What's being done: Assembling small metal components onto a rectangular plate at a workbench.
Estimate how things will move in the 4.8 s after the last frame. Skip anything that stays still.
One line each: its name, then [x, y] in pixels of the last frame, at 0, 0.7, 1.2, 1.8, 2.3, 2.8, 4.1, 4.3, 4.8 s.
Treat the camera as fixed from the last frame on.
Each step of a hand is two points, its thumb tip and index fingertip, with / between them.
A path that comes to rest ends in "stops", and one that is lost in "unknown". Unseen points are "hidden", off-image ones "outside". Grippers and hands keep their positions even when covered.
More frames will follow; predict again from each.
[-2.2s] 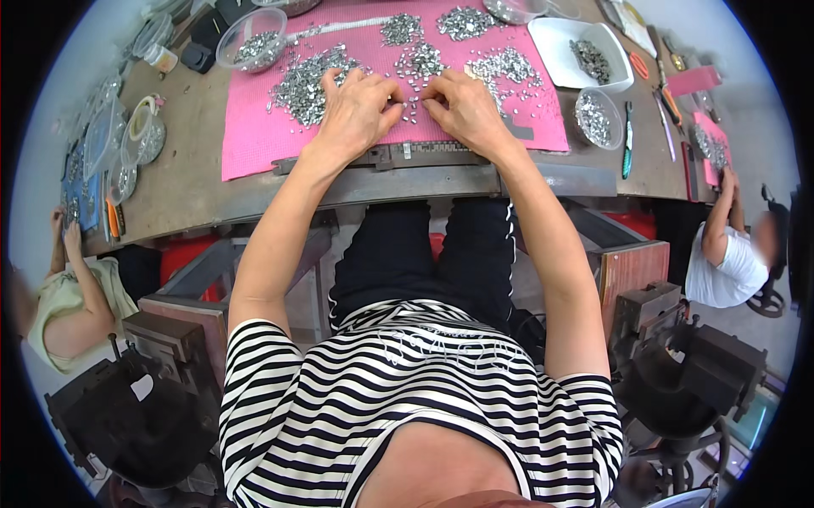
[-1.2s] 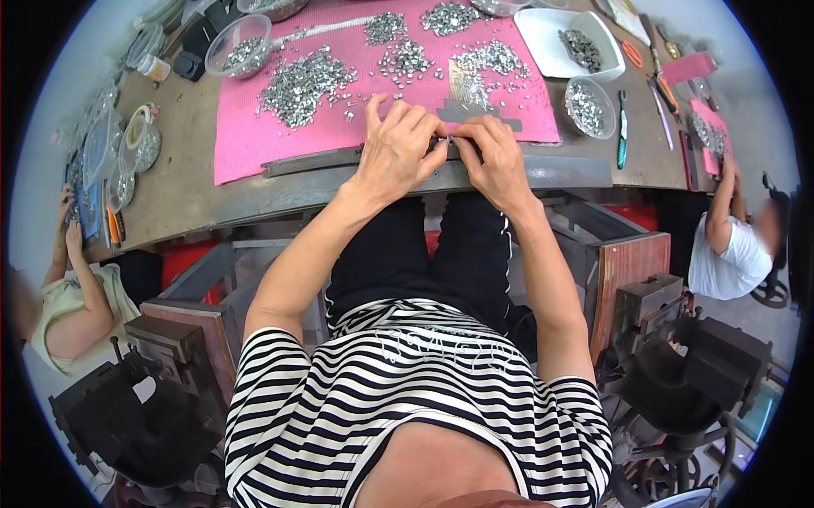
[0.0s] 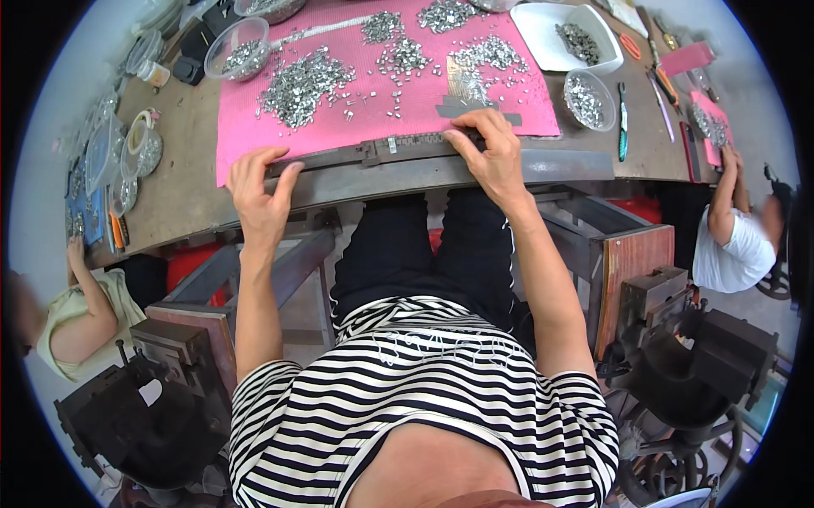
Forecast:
rectangular metal jig plate: [422, 147] [428, 147] [449, 148] [445, 160] [453, 156] [417, 159] [425, 154] stops
long slotted metal bar: [318, 159] [331, 165] [450, 141] [443, 152] [452, 149] [413, 154] [422, 149] stops
left hand: [299, 168]/[284, 151] [335, 184]/[321, 144] [434, 155]/[442, 128] [436, 162]/[441, 139] [438, 160]/[445, 139] [350, 120]/[349, 113] [390, 150]/[388, 144] [390, 153]/[390, 146] [396, 162]/[394, 145]
right hand: [450, 133]/[459, 123] [486, 124]/[495, 115] [481, 150]/[479, 137] [476, 36]/[476, 33] [463, 29]/[471, 27] [465, 26]/[473, 27] [476, 123]/[477, 120] [473, 132]/[475, 129] [464, 142]/[466, 137]

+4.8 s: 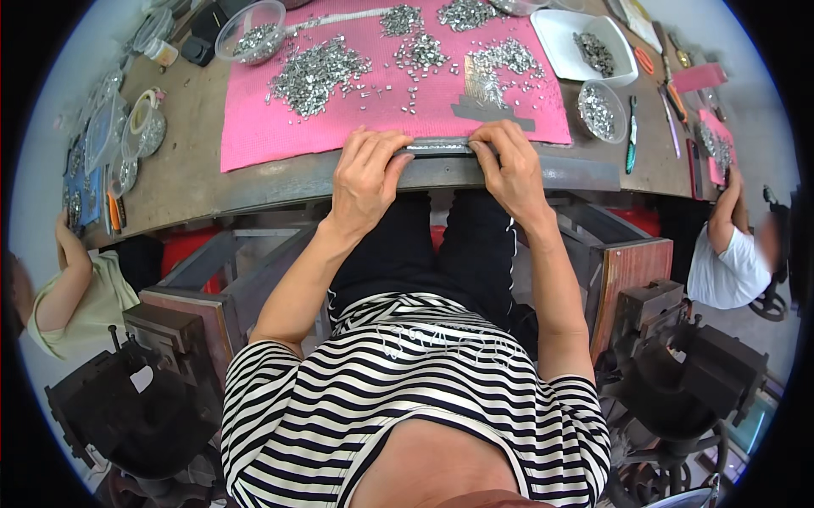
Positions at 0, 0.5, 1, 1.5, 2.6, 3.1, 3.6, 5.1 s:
rectangular metal jig plate: [438, 151] [417, 152] stops
long slotted metal bar: [438, 146] [417, 147] stops
left hand: [408, 157]/[407, 140] [382, 131]/[380, 122] [320, 64]/[323, 56] [331, 45]/[328, 41] [407, 99]/[406, 93] [392, 107]/[396, 98] [368, 114]/[372, 100] [407, 142]/[405, 134]
right hand: [477, 142]/[479, 138] [476, 147]/[475, 139] [389, 94]/[390, 90] [432, 103]/[436, 97] [465, 142]/[468, 137] [453, 125]/[448, 118] [391, 108]/[388, 101] [427, 145]/[428, 137]

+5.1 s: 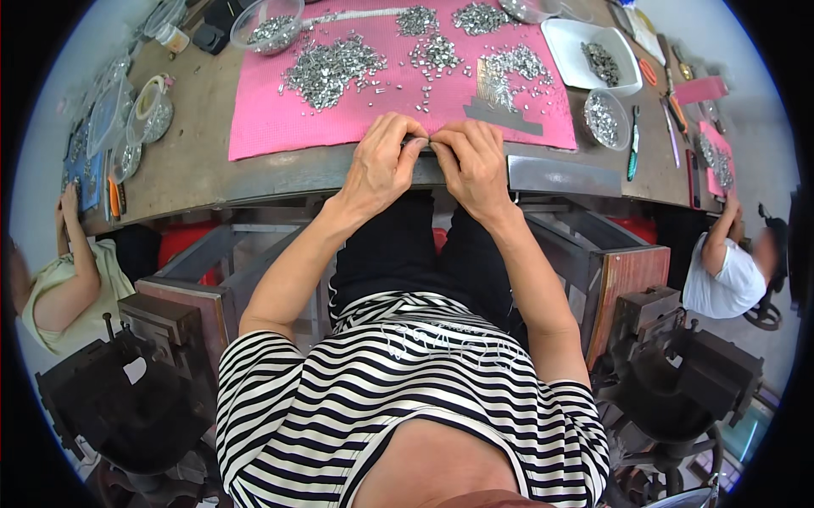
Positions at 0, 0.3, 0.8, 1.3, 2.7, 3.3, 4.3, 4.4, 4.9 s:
rectangular metal jig plate: [427, 151] [434, 149] [438, 151] [422, 149] [422, 149] [422, 149] [446, 151] [446, 150] [426, 149]
left hand: [419, 141]/[416, 132] [421, 145]/[421, 136] [424, 158]/[423, 145] [312, 54]/[322, 41] [372, 116]/[369, 110] [387, 123]/[386, 115] [436, 149]/[435, 140] [433, 148]/[432, 139] [400, 111]/[396, 103]
right hand: [437, 144]/[439, 137] [444, 134]/[447, 128] [380, 93]/[379, 91] [428, 96]/[427, 91] [443, 146]/[443, 141] [422, 100]/[424, 96] [458, 143]/[462, 137] stops

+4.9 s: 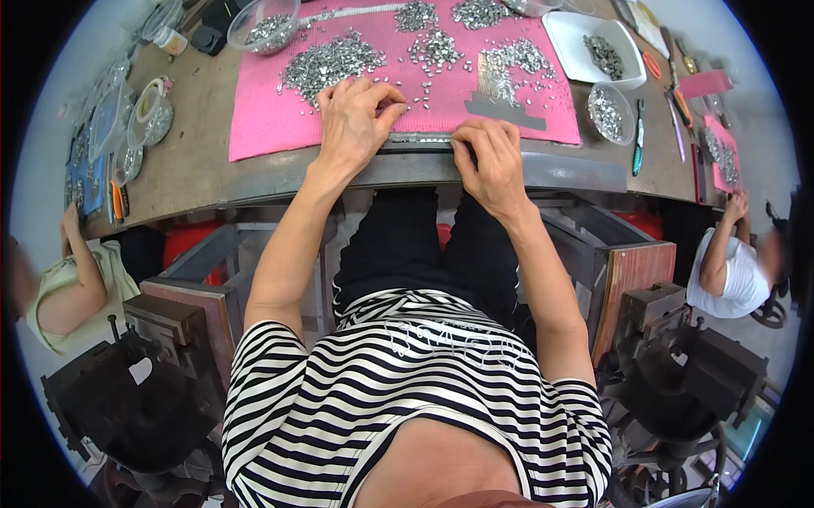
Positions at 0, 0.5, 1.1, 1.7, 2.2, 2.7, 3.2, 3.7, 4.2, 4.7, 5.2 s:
rectangular metal jig plate: [427, 145] [454, 145] [452, 144] [452, 144] [437, 146] [473, 146] [472, 151] [453, 146] stops
long slotted metal bar: [425, 140] [454, 140] [452, 139] [452, 139] [437, 141] [471, 140] [470, 146] [444, 141] stops
left hand: [400, 108]/[396, 99] [441, 124]/[437, 116] [451, 134]/[445, 127] [459, 145]/[470, 161] [414, 150]/[411, 138] [452, 140]/[453, 126] [465, 126]/[461, 117] [138, 96]/[126, 98] [415, 35]/[415, 28] [412, 21]/[411, 13] [426, 34]/[425, 32]
right hand: [458, 141]/[460, 134] [491, 127]/[489, 118] [469, 133]/[472, 125] [479, 148]/[481, 139] [462, 139]/[466, 134] [520, 119]/[517, 114] [524, 122]/[520, 115] [522, 116]/[519, 108] [519, 118]/[516, 112] [451, 23]/[449, 23] [443, 19]/[443, 18]

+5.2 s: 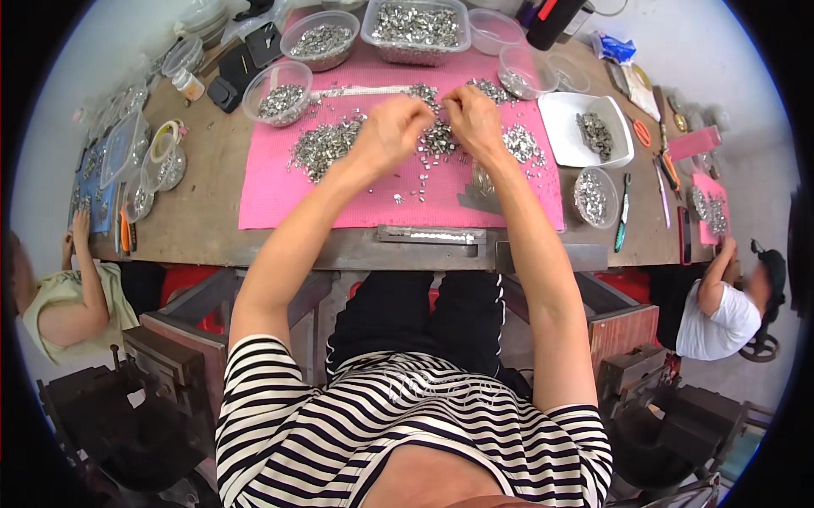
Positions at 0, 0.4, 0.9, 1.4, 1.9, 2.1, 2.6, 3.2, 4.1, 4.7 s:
left hand: [428, 122]/[428, 119] [446, 203]/[447, 197] [441, 194]/[440, 188] [441, 220]/[439, 215] [446, 232]/[448, 226] [447, 236]/[448, 229] [449, 196]/[451, 186] [453, 192]/[455, 184] [451, 189]/[450, 184] [455, 225]/[456, 220]
right hand: [446, 102]/[446, 99] [444, 104]/[444, 100] [470, 188]/[471, 175] [465, 195]/[472, 189] [472, 203]/[477, 197] [473, 202]/[475, 194] [476, 204]/[478, 198] [461, 231]/[466, 227] [521, 198]/[522, 191] [518, 196]/[522, 194]

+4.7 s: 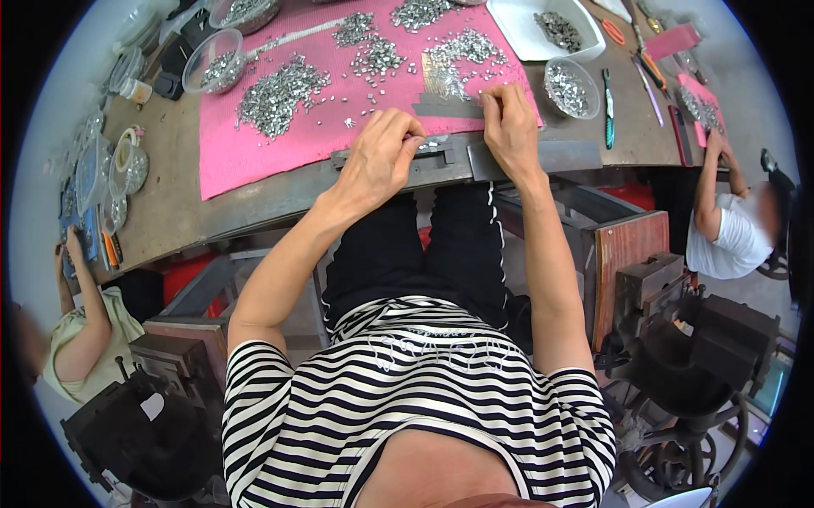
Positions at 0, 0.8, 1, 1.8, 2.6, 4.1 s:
rectangular metal jig plate: [425, 152] [413, 150] [408, 151] [414, 149] [397, 152] [409, 149]
long slotted metal bar: [425, 146] [413, 145] [408, 146] [414, 145] [394, 148] [408, 144]
left hand: [416, 139]/[415, 133] [422, 152]/[416, 129] [409, 158]/[405, 127] [411, 134]/[411, 119] [431, 102]/[432, 95] [415, 88]/[418, 78]
right hand: [482, 99]/[486, 96] [441, 139]/[445, 133] [436, 140]/[440, 135] [435, 146]/[432, 135] [451, 139]/[450, 131] [460, 113]/[452, 103]

